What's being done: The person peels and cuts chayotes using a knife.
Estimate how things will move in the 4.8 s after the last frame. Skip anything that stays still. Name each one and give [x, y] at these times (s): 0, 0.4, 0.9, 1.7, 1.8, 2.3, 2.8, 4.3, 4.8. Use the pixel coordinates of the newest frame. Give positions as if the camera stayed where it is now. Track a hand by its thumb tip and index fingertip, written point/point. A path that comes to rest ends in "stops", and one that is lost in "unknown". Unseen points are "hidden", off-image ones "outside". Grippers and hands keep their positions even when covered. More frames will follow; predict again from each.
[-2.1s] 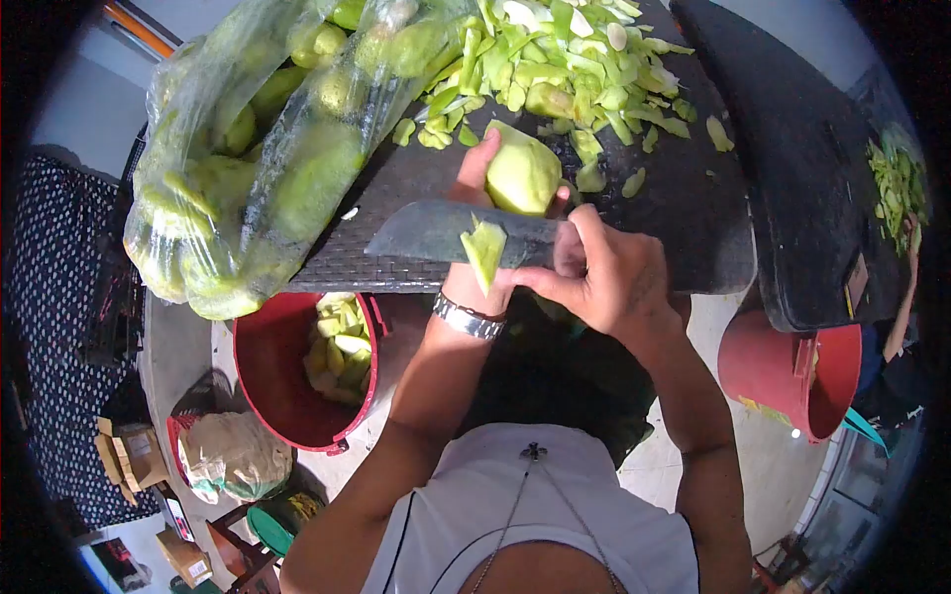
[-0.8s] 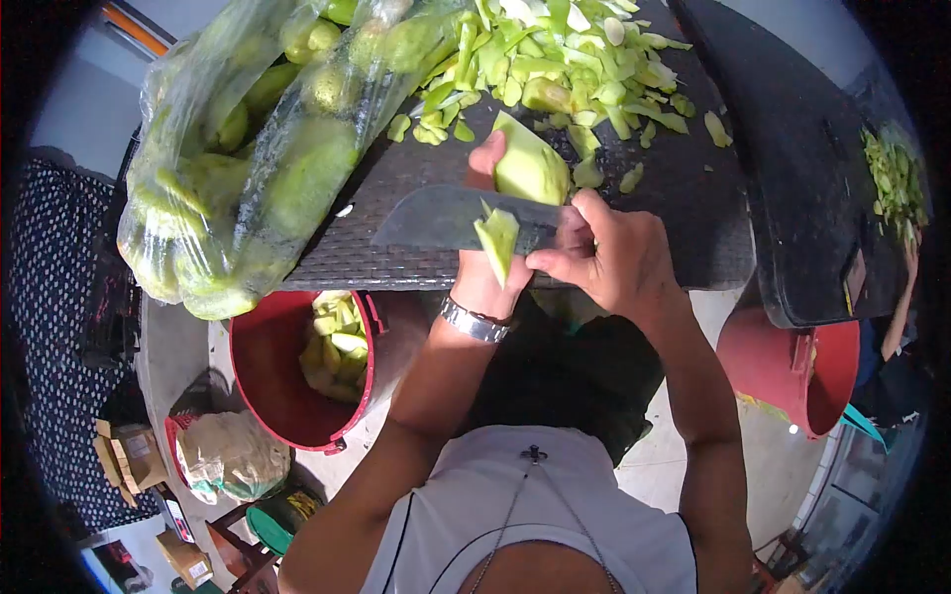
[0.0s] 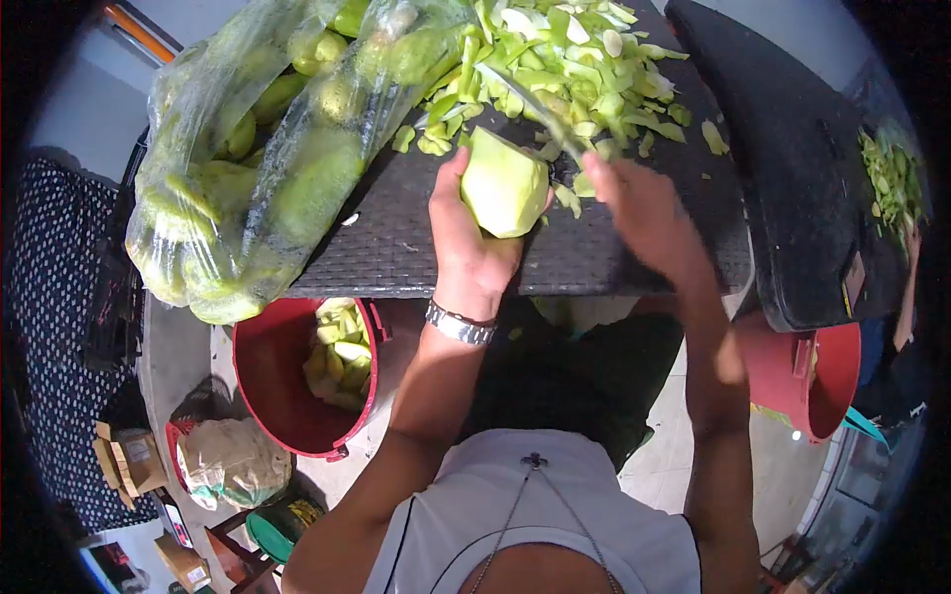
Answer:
large knife with red handle: [562, 134] [511, 236] [538, 173] [592, 98] [617, 104] [591, 132] [618, 185] [540, 200] [534, 219]
peeled pale green chayote: [504, 186] [525, 181] [521, 206] [507, 197] [506, 193] [491, 177] [506, 181] [524, 191] [523, 194]
left hand: [460, 148]/[499, 140] [488, 150]/[536, 158] [478, 161]/[517, 146] [459, 162]/[505, 144] [458, 169]/[500, 152] [435, 146]/[493, 126] [456, 133]/[513, 135] [478, 146]/[500, 144] [476, 150]/[506, 151]
right hand: [578, 167]/[612, 197] [519, 274]/[568, 229] [563, 211]/[597, 200] [582, 113]/[605, 147] [608, 95]/[612, 139] [606, 144]/[583, 194] [660, 160]/[577, 243] [562, 236]/[545, 239] [538, 249]/[544, 237]

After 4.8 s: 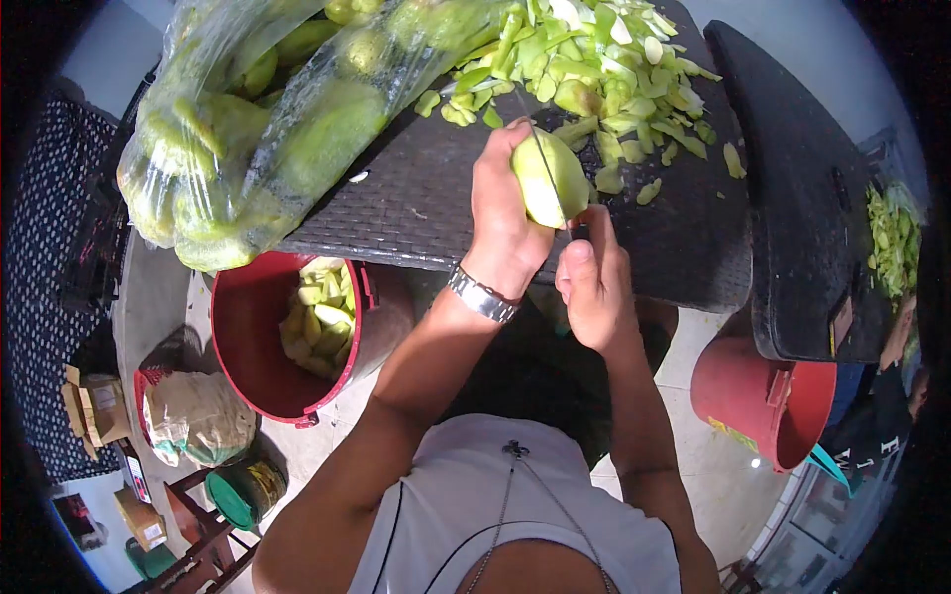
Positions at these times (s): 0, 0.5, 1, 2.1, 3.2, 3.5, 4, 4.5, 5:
large knife with red handle: [560, 205] [580, 152] [544, 163] [572, 188] [614, 199] [689, 180] [665, 194] [614, 179] [540, 185]
peeled pale green chayote: [548, 178] [574, 186] [546, 185] [572, 201] [547, 188] [572, 173] [582, 149] [558, 157] [569, 142]
left hand: [509, 126]/[538, 132] [536, 132]/[559, 131] [504, 128]/[426, 67] [585, 181]/[575, 143] [563, 210]/[500, 138] [589, 192]/[559, 140] [535, 88]/[599, 95] [541, 123]/[562, 98] [519, 112]/[533, 102]
right hand: [563, 235]/[564, 224] [578, 216]/[563, 204] [574, 234]/[582, 228] [593, 247]/[610, 220] [622, 224]/[609, 247] [676, 208]/[663, 211] [660, 218]/[656, 212] [612, 227]/[645, 204] [547, 227]/[618, 152]

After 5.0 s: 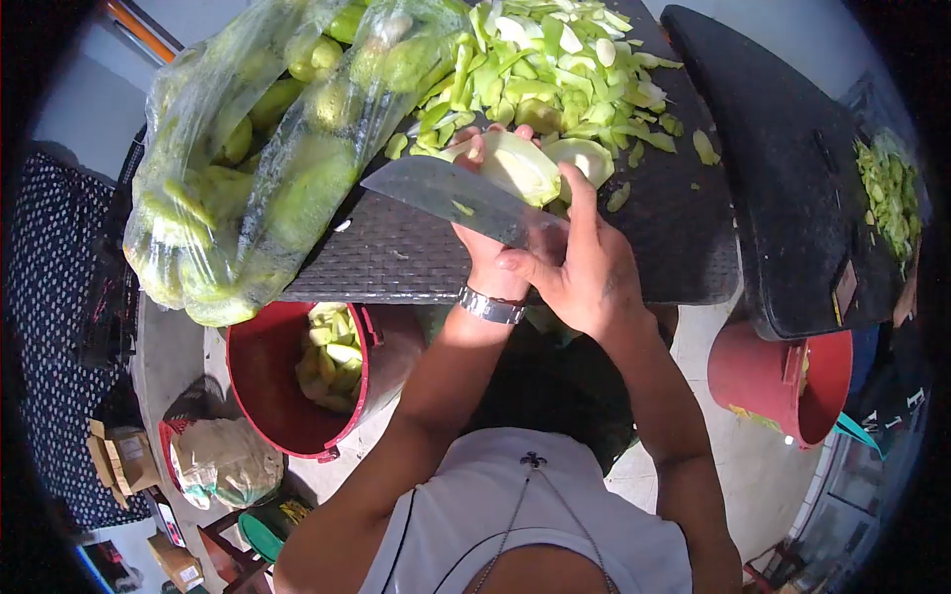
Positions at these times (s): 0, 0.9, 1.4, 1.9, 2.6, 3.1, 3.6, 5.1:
large knife with red handle: [498, 215] [441, 95] [560, 89] [590, 237] [576, 247] [581, 247] [585, 229] [499, 231]
peeled pale green chayote: [520, 169] [440, 153] [458, 179] [530, 200] [537, 205] [549, 228] [518, 211] [526, 213]
left hand: [467, 150]/[480, 137] [414, 149]/[408, 127] [399, 150]/[455, 128] [483, 142]/[535, 151] [502, 145]/[530, 155] [524, 162]/[584, 183] [466, 166]/[518, 161] [458, 196]/[520, 171]
right hand: [511, 254]/[569, 170] [458, 122]/[495, 132] [558, 67]/[564, 87] [597, 255]/[587, 272] [580, 256]/[562, 272] [582, 265]/[565, 284] [586, 253]/[568, 255] [521, 261]/[553, 253]

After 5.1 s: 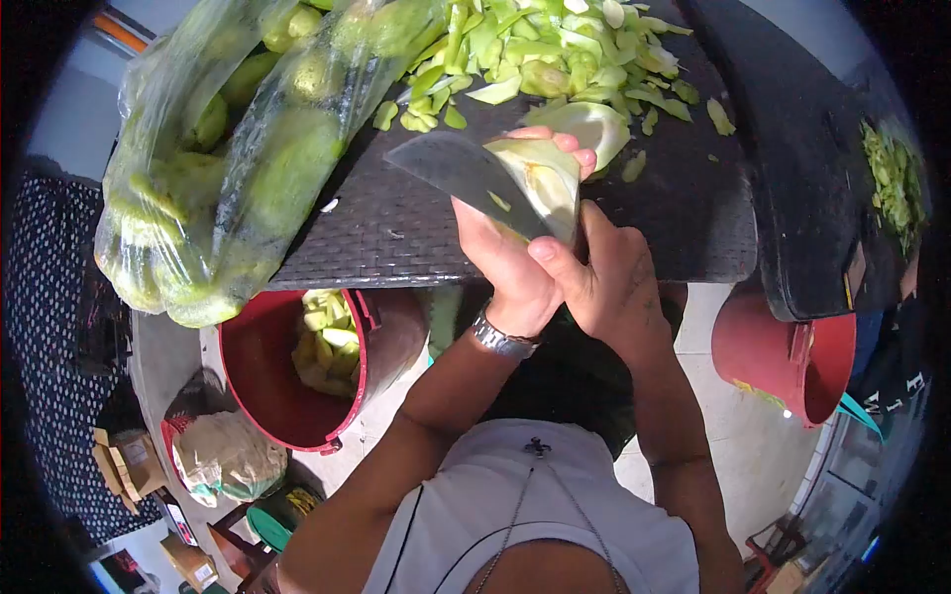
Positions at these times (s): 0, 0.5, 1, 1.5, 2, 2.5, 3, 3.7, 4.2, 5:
large knife with red handle: [508, 205] [514, 131] [521, 45] [457, 215] [456, 202] [465, 187] [476, 183] [552, 204] [541, 213] [527, 227]
peeled pale green chayote: [541, 184] [503, 154] [428, 144] [440, 150] [468, 164] [501, 182] [500, 172] [475, 170] stops
left hand: [460, 165]/[532, 135] [417, 124]/[500, 103] [361, 107]/[438, 92] [342, 129]/[419, 100] [364, 151]/[461, 113] [404, 173]/[477, 130] [407, 158]/[478, 130] [414, 118]/[465, 110] [437, 114]/[514, 116] [431, 112]/[510, 120]
right hand: [536, 240]/[569, 229] [553, 165]/[549, 196] [528, 36]/[537, 77] [481, 252]/[524, 243] [491, 244]/[529, 236] [498, 222]/[538, 180] [502, 224]/[535, 203] [565, 217]/[559, 234] [550, 225]/[539, 240] [532, 231]/[517, 253]

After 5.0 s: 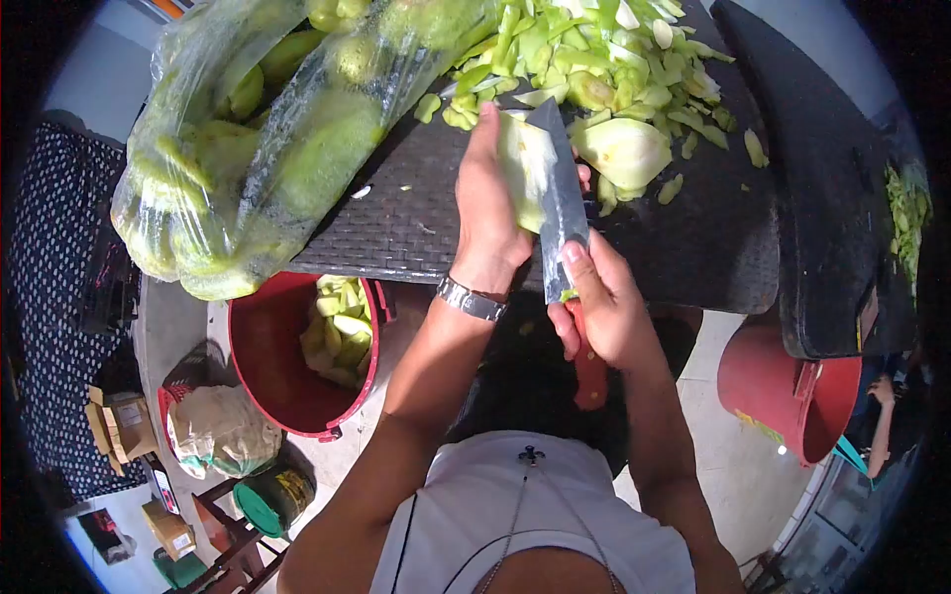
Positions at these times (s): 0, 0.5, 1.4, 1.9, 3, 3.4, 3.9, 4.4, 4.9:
large knife with red handle: [565, 238] [569, 236] [567, 230] [570, 239] [512, 240] [578, 152] [597, 137] [659, 2] [640, 89]
peeled pale green chayote: [525, 171] [521, 172] [521, 174] [526, 183] [522, 173] [528, 187] [519, 196] [472, 207] [304, 333]
left hand: [481, 109]/[558, 128] [480, 108]/[555, 128] [481, 107]/[555, 129] [489, 124]/[559, 136] [433, 148]/[516, 120] [467, 131]/[538, 133] [471, 134]/[531, 145] [411, 156]/[495, 153] [322, 344]/[294, 303]
right hand: [571, 242]/[551, 262] [580, 239]/[558, 252] [577, 243]/[555, 256] [582, 247]/[557, 262] [525, 285]/[579, 284] [528, 242]/[569, 215] [553, 214]/[561, 215] outside [648, 110]/[678, 94]

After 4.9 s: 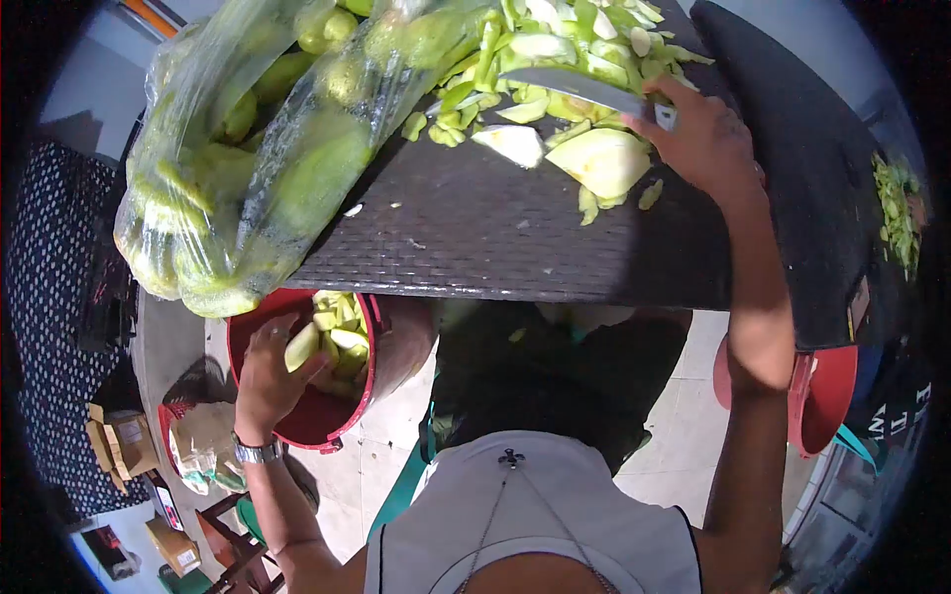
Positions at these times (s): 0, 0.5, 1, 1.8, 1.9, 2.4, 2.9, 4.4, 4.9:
large knife with red handle: [617, 99] [608, 123] [643, 180] [582, 256] [577, 263] [572, 264] [561, 245] [587, 72] [585, 70]
peeled chayote half: [602, 160] [605, 169] [627, 206] [588, 196] [583, 199] [599, 234] [608, 247] [572, 233] [537, 207]
left hand: [321, 357]/[293, 318] [613, 202]/[572, 136] [638, 199]/[637, 168] [584, 241]/[598, 207] [577, 247]/[589, 215] [588, 241]/[604, 233] [583, 274]/[595, 237] [500, 174]/[588, 180] [472, 167]/[547, 144]
right hand: [624, 120]/[654, 102] [608, 174]/[640, 165] [657, 208]/[683, 170] [595, 296]/[629, 171] [590, 300]/[626, 176] [591, 307]/[615, 180] [574, 287]/[608, 170] [606, 68]/[615, 94] [608, 67]/[619, 88]

